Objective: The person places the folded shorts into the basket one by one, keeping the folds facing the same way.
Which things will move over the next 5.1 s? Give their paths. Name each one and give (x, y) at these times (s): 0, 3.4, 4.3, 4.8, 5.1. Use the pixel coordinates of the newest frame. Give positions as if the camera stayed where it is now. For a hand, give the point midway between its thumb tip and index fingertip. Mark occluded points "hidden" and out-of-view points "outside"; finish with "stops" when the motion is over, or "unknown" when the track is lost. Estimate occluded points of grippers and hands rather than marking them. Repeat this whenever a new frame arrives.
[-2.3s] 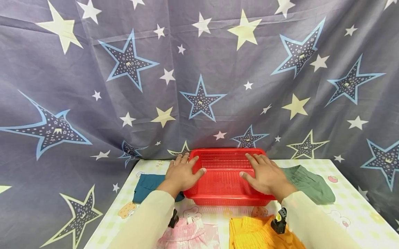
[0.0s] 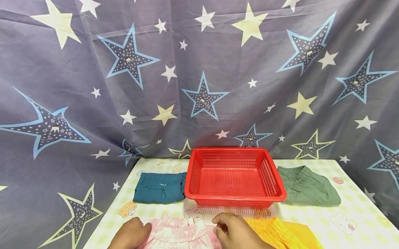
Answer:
pink and white shorts: (183, 239) (185, 237) (189, 236) (197, 237) (207, 238)
left hand: (142, 226) (150, 237) (153, 233) (162, 234) (171, 233)

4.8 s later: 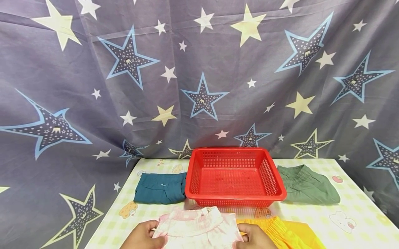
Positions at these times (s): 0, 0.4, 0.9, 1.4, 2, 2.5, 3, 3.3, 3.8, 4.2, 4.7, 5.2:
pink and white shorts: (198, 236) (208, 236) (218, 235) (223, 232) (223, 224) (224, 217) (225, 210) (226, 206) (227, 199) (228, 192) (229, 186) (229, 179)
left hand: (163, 234) (172, 233) (180, 233) (182, 228) (182, 212) (185, 204) (187, 197) (187, 192) (189, 186) (190, 180) (192, 174) (193, 168)
right hand: (225, 238) (236, 238) (250, 238) (254, 230) (253, 220) (252, 214) (251, 203) (251, 198) (251, 190) (252, 185) (253, 177) (253, 171)

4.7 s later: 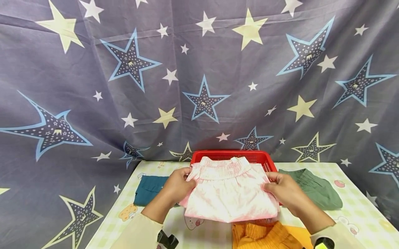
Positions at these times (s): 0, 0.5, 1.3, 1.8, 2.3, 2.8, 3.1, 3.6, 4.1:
pink and white shorts: (230, 189) (229, 182) (230, 177) (230, 174) (230, 174) (230, 175) (231, 177) (232, 179) (233, 182)
left hand: (192, 177) (194, 171) (195, 165) (197, 162) (197, 161) (199, 163) (200, 165) (203, 168) (204, 172)
right hand: (254, 180) (254, 174) (254, 169) (254, 167) (253, 167) (252, 169) (251, 170) (250, 174) (249, 180)

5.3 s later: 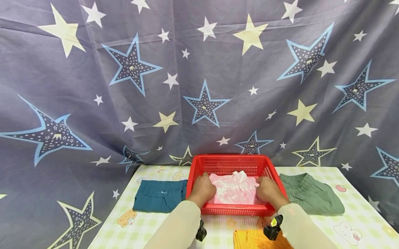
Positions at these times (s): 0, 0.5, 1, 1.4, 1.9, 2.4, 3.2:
left hand: (205, 181) (205, 177) (208, 173) (213, 177) (221, 194) (225, 220) (224, 231)
right hand: (252, 185) (253, 180) (255, 174) (264, 174) (274, 186) (285, 196) (295, 213)

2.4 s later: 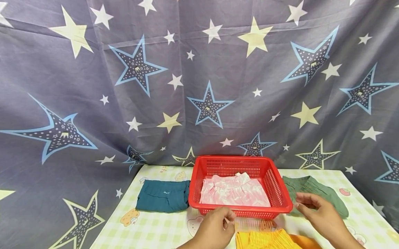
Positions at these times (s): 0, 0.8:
left hand: (228, 221) (227, 232)
right hand: (288, 198) (299, 216)

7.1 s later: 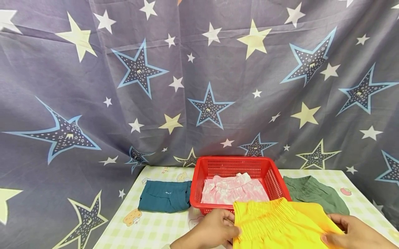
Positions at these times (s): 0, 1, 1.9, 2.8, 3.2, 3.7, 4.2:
yellow shorts: (282, 232) (263, 219) (248, 205) (244, 199) (243, 195) (242, 189) (240, 186)
left hand: (234, 227) (215, 205) (206, 187) (208, 183) (206, 182) (205, 178) (206, 177)
right hand: (313, 227) (289, 207) (273, 191) (264, 187) (263, 184) (263, 180) (263, 176)

